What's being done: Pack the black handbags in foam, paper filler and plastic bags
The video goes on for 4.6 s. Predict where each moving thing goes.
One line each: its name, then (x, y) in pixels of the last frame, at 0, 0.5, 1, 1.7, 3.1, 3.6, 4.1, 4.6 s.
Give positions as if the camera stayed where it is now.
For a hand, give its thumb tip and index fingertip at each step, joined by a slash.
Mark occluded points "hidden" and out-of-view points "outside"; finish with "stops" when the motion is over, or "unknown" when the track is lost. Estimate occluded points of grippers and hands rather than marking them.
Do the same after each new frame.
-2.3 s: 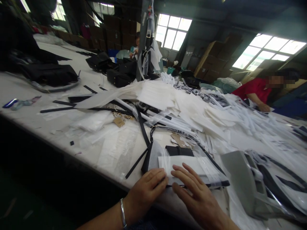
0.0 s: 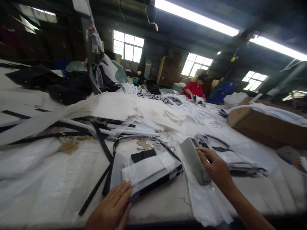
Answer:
strip of clear tape: hidden (213, 164) (217, 177) (211, 184) (127, 181) (131, 175) (132, 176) (133, 180)
right hand: (198, 154)/(197, 151) (219, 162)/(213, 162) (221, 184)/(218, 184) (218, 206)/(206, 205) (129, 181)/(132, 168) (128, 164)/(135, 158) (127, 176)/(132, 165) (130, 175)/(132, 162)

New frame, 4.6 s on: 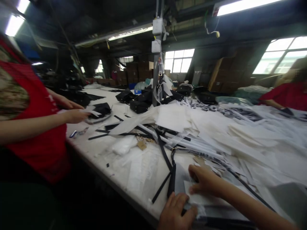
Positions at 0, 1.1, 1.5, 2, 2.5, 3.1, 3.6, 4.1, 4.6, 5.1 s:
black handbag wrapped in white foam: (209, 195) (209, 195) (214, 201) (221, 205) (234, 204) outside outside outside outside outside
strip of clear tape: (198, 201) (198, 201) (193, 201) (202, 205) hidden hidden hidden hidden hidden hidden
left hand: (193, 215)/(197, 210) (189, 220)/(196, 203) (179, 165)/(176, 163) (192, 159)/(191, 165) outside/(218, 189) outside/(271, 183) outside/(298, 194) outside/(306, 209) outside outside/(296, 200)
right hand: (191, 193)/(192, 180) (217, 182)/(212, 179) (251, 219)/(250, 204) outside/(260, 214) (255, 216)/(252, 196) outside/(290, 173) outside/(297, 175) outside/(291, 183) outside/(305, 191) outside/(294, 189)

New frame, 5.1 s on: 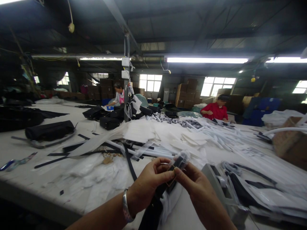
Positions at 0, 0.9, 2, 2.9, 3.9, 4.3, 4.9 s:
black handbag wrapped in white foam: (163, 201) (172, 191) (155, 184) (157, 190) (158, 188) stops
left hand: (176, 174)/(173, 163) (173, 166)/(177, 174) (143, 186)/(139, 186) (179, 199)/(186, 185) (177, 204)/(186, 188) (176, 197)/(186, 185) (181, 201)/(186, 194)
right hand: (176, 168)/(171, 158) (162, 188)/(161, 178) (182, 163)/(181, 160) (194, 182)/(192, 178) (204, 218)/(201, 199) (200, 228)/(200, 216) (183, 170)/(181, 166)

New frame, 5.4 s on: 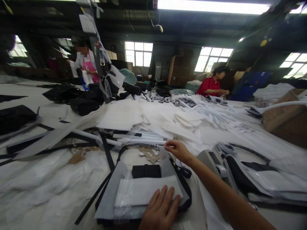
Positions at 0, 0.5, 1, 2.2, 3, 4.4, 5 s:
left hand: (174, 209)/(180, 198) (174, 210)/(179, 196) (175, 206)/(178, 197) (168, 208)/(174, 197) (172, 215)/(180, 200) (175, 216)/(180, 205) (172, 215)/(177, 208)
right hand: (164, 147)/(164, 148) (175, 176)/(172, 175) (156, 144)/(156, 142) (184, 206)/(177, 204) outside/(185, 229) (188, 208)/(182, 210) (174, 193)/(174, 195)

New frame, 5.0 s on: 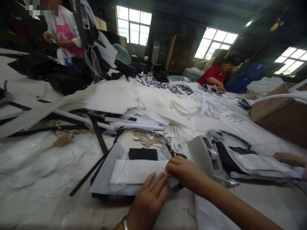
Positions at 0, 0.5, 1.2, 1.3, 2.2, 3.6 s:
strip of clear tape: hidden hidden hidden (229, 168) (241, 183) (174, 182)
left hand: (166, 193)/(170, 186) (163, 194)/(171, 186) (158, 198)/(171, 186) (157, 198)/(172, 186) (154, 198)/(173, 186) (161, 198)/(172, 185)
right hand: (167, 173)/(167, 175) (166, 172)/(166, 168) (217, 162)/(216, 158) (230, 168)/(228, 166) (262, 186)/(248, 180) (180, 192)/(184, 189)

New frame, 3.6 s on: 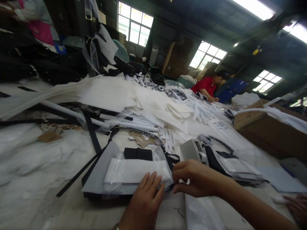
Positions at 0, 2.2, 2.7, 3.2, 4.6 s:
strip of clear tape: (170, 182) (160, 168) (158, 167) stops
left hand: (155, 198)/(166, 185) (157, 192)/(162, 185) unknown
right hand: (175, 191)/(179, 189) (159, 174)/(154, 156) (154, 163)/(158, 157) (157, 171)/(161, 162) (164, 172)/(156, 158)

